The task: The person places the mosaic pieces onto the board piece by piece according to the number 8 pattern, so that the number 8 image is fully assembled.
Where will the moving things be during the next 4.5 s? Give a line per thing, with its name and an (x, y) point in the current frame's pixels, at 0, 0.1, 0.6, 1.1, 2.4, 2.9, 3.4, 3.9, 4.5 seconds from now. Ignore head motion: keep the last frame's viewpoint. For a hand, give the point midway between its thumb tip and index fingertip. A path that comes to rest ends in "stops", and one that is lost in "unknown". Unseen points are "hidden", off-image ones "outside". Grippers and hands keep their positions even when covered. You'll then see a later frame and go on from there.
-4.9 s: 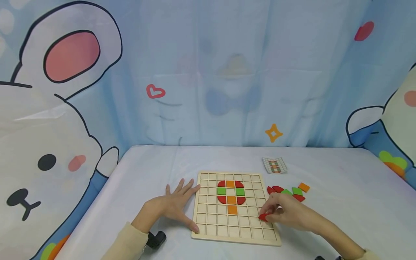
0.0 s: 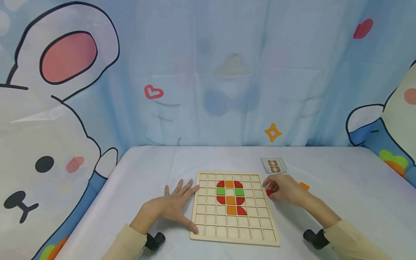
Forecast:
red quarter-circle tile: (270, 192) (270, 193) (269, 194) (273, 194) (221, 207) stops
right hand: (277, 191) (277, 191) (278, 194) (279, 195) (230, 203) (230, 207) (230, 207) (230, 209) (263, 201)

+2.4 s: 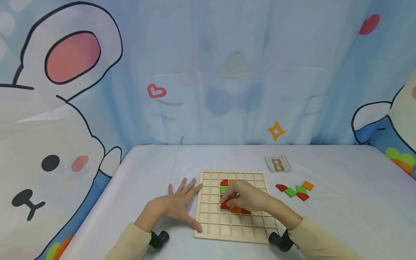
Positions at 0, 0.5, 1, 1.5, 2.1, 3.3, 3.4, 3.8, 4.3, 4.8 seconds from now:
right hand: (234, 202) (234, 205) (233, 206) (233, 208) (267, 200) (296, 190) (296, 190) (297, 191) stops

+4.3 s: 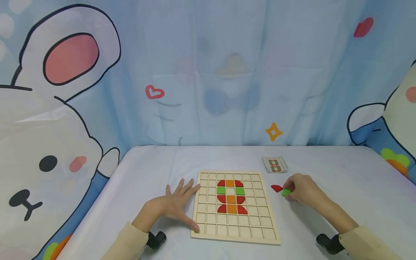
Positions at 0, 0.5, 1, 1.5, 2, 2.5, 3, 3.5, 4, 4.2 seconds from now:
green square tile: (286, 193) (288, 194) (260, 206) (245, 219) stops
right hand: (295, 192) (295, 193) (268, 203) (251, 215) (250, 217) (250, 217) (250, 220) (250, 220) (286, 196) (305, 192)

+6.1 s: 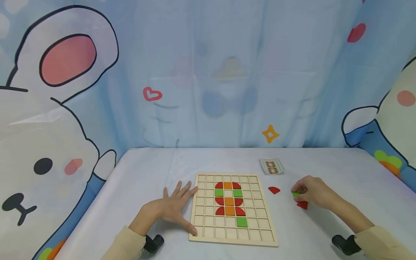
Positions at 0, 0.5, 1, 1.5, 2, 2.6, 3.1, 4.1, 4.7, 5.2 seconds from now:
green square tile: (296, 194) (296, 195) (298, 196) (262, 196) (223, 217) (220, 220) stops
right hand: (303, 194) (302, 194) (304, 195) (270, 195) (231, 213) (227, 216) (229, 218) (270, 215) (308, 204) (310, 204)

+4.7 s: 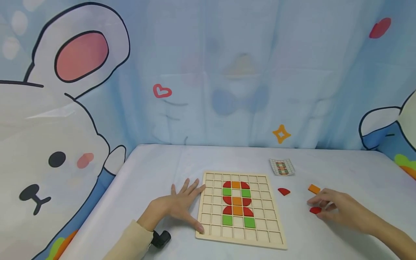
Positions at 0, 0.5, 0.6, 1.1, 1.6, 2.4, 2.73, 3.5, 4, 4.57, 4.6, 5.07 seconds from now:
red quarter-circle tile: (316, 210) (317, 209) (318, 209) (312, 209) (278, 212) (255, 230) (252, 231) (251, 235) stops
right hand: (320, 208) (322, 208) (322, 210) (313, 209) (282, 212) (260, 228) (257, 230) (258, 231) (256, 231) (257, 232) (257, 232) (288, 202)

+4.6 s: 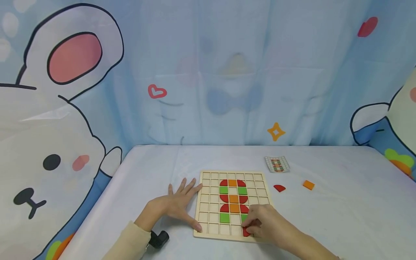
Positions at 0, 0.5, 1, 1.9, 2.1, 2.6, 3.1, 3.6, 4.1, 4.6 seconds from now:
orange square tile: (308, 185) (308, 185) (308, 185) (309, 182) (308, 182) (302, 182) (250, 202) (236, 228) stops
right hand: (254, 228) (283, 198) (313, 181) (315, 181) (316, 181) (307, 181) (257, 201) (243, 223) (242, 226) (241, 227)

